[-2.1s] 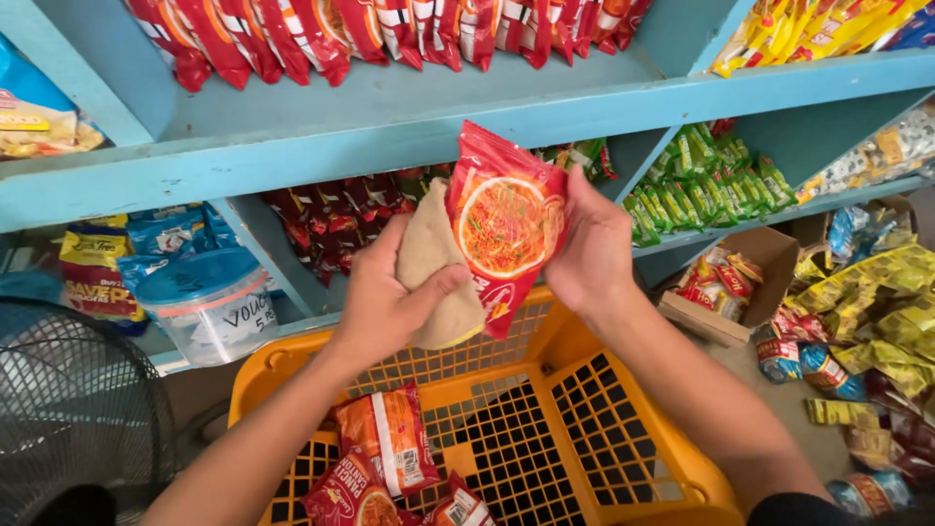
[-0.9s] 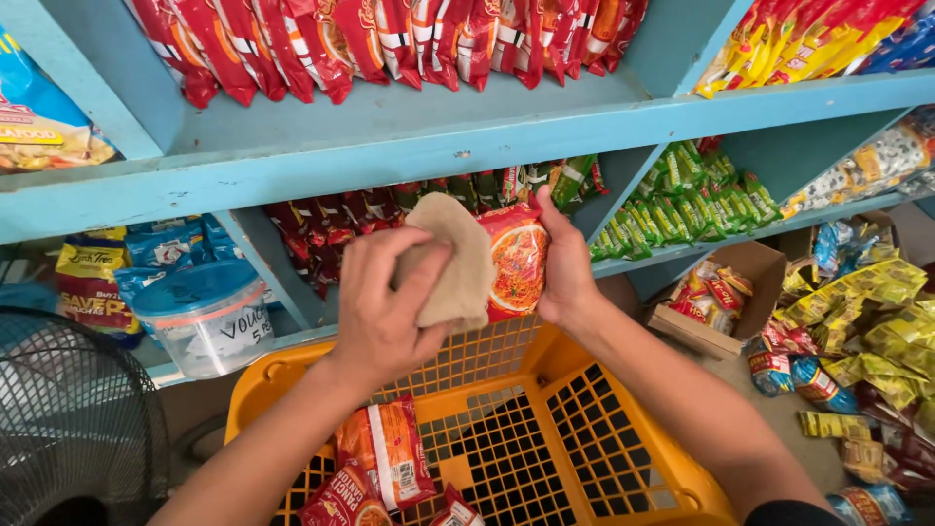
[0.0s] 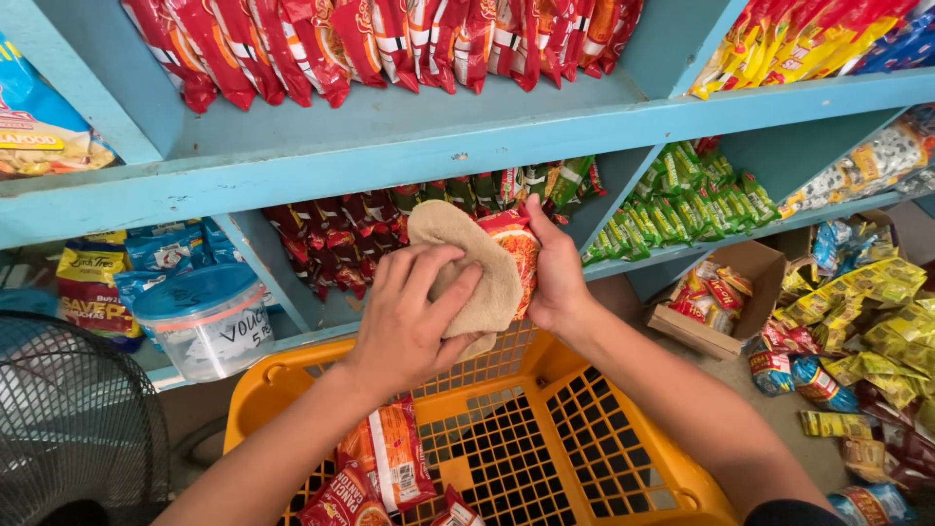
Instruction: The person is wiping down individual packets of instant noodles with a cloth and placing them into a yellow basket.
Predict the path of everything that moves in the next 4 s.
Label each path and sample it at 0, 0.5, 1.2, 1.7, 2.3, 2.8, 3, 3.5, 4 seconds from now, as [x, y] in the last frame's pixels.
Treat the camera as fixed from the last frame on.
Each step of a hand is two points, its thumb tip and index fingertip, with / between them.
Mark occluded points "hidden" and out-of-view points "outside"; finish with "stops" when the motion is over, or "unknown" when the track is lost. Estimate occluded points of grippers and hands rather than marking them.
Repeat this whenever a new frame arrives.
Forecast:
red Pancit Canton noodle packet: [511, 256] [514, 257] [496, 350] [481, 339] [508, 294] [492, 274] [491, 265] [494, 278] [497, 293]
beige cloth with yellow trim: [470, 272] [472, 276] [469, 313] [433, 306] [453, 317] [410, 291] [402, 287] [458, 303] [435, 305]
left hand: [492, 325]/[482, 265] [492, 327]/[482, 266] [484, 330]/[466, 264] [435, 290]/[443, 262] [478, 334]/[451, 296] [431, 272]/[420, 263] [419, 264]/[408, 266] [481, 304]/[464, 287] [458, 300]/[440, 291]
right hand: [537, 197]/[500, 222] [534, 196]/[498, 223] [468, 279]/[462, 294] [462, 281]/[483, 324] [536, 222]/[527, 263] [578, 190]/[550, 222] [577, 190]/[542, 221] [473, 282]/[490, 300] [539, 234]/[519, 263]

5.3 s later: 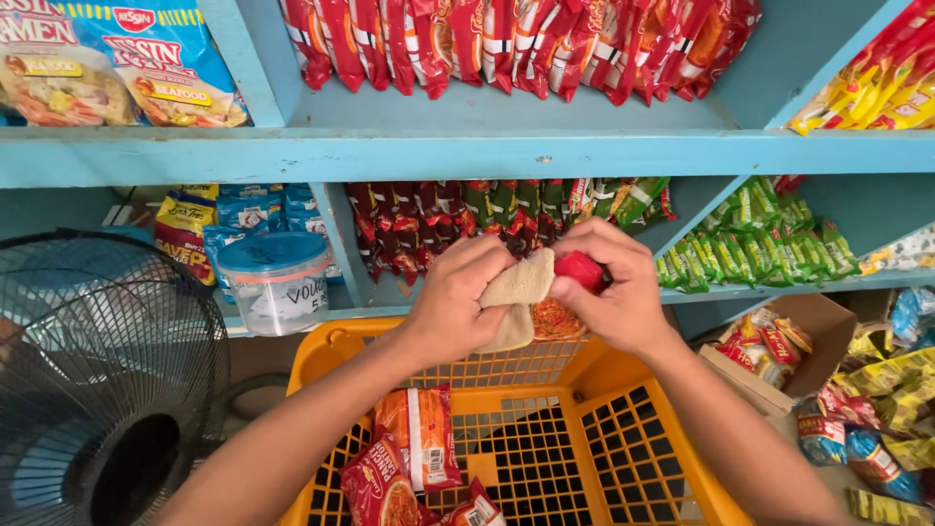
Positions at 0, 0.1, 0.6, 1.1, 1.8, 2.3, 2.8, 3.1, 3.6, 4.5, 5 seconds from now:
red Pancit Canton noodle packet: [558, 297] [556, 301] [553, 290] [545, 286] [550, 271] [584, 232] [559, 261] [556, 260] [524, 273] [557, 284] [544, 296]
beige cloth with yellow trim: [514, 297] [512, 296] [493, 292] [489, 279] [472, 249] [529, 266] [504, 265] [477, 258] [492, 254] [497, 281] [497, 289]
left hand: [512, 292]/[517, 279] [511, 289]/[516, 274] [520, 292]/[506, 276] [495, 275]/[502, 265] [484, 221]/[480, 228] [584, 355]/[587, 272] [519, 267]/[489, 193] [488, 238]/[478, 202] [493, 262]/[504, 225] [509, 286]/[502, 234] [515, 288]/[510, 243]
right hand: [548, 276]/[553, 277] [532, 285]/[553, 289] [562, 250]/[567, 272] [541, 269]/[544, 251] [610, 217]/[588, 246] [622, 199]/[590, 229] [627, 200]/[590, 222] [631, 201]/[594, 221] [557, 246]/[565, 212] [592, 248]/[587, 249] [569, 272]/[567, 273]

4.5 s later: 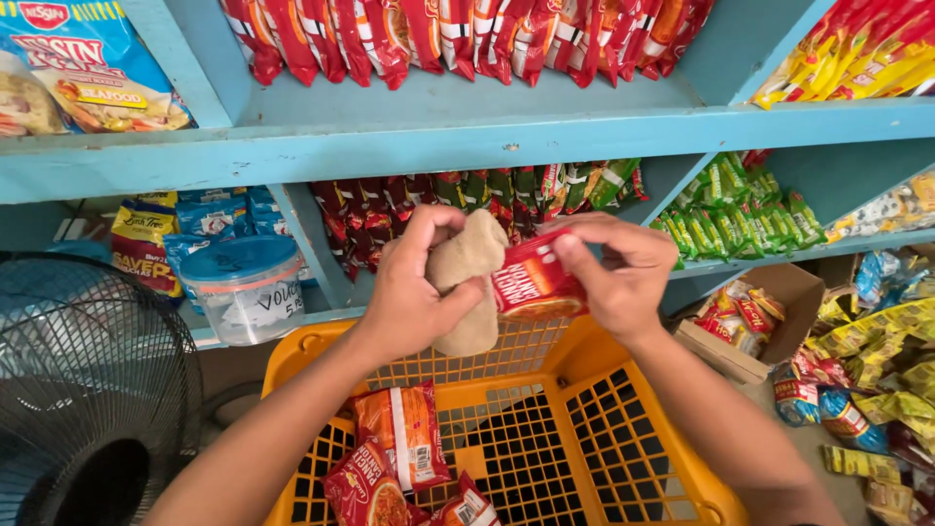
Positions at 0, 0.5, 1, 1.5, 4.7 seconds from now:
red Pancit Canton noodle packet: [529, 278] [516, 290] [513, 292] [508, 287] [530, 269]
beige cloth with yellow trim: [467, 278] [467, 286] [460, 293] [409, 237] [544, 312]
left hand: [481, 282]/[470, 229] [486, 284]/[478, 238] [478, 287]/[478, 255] [371, 205]/[348, 194] [576, 437]/[587, 366]
right hand: [562, 239]/[557, 241] [540, 265]/[538, 266] [537, 265]/[533, 266] [540, 256]/[541, 259] [539, 282]/[519, 308]

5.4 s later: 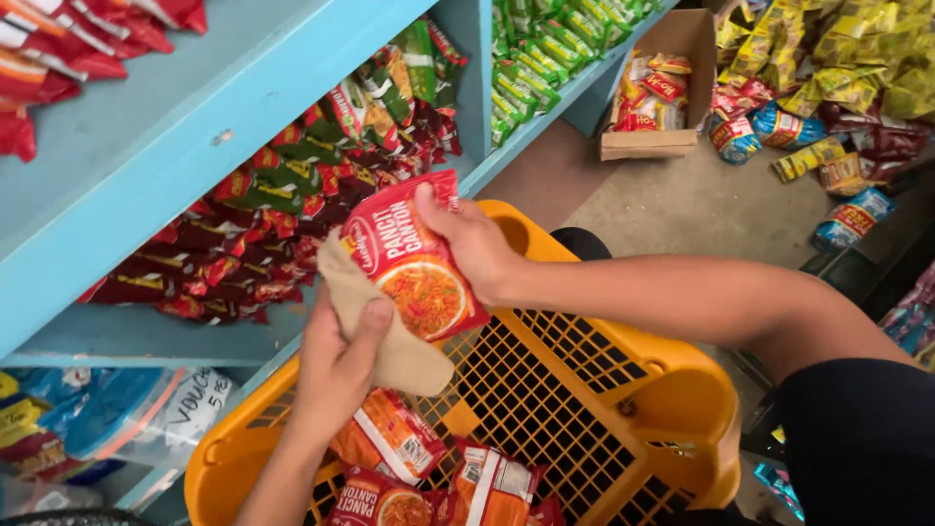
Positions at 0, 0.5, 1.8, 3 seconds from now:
red Pancit Canton noodle packet: [412, 260] [403, 261] [390, 335] [392, 315]
beige cloth with yellow trim: [380, 324] [279, 310] [344, 351] [341, 339]
left hand: [384, 307]/[372, 267] [237, 313]/[271, 307] [368, 336]/[348, 340] [344, 333]/[343, 310]
right hand: [420, 190]/[410, 226] [418, 196]/[414, 230] [372, 341]/[416, 337] [381, 329]/[381, 312]

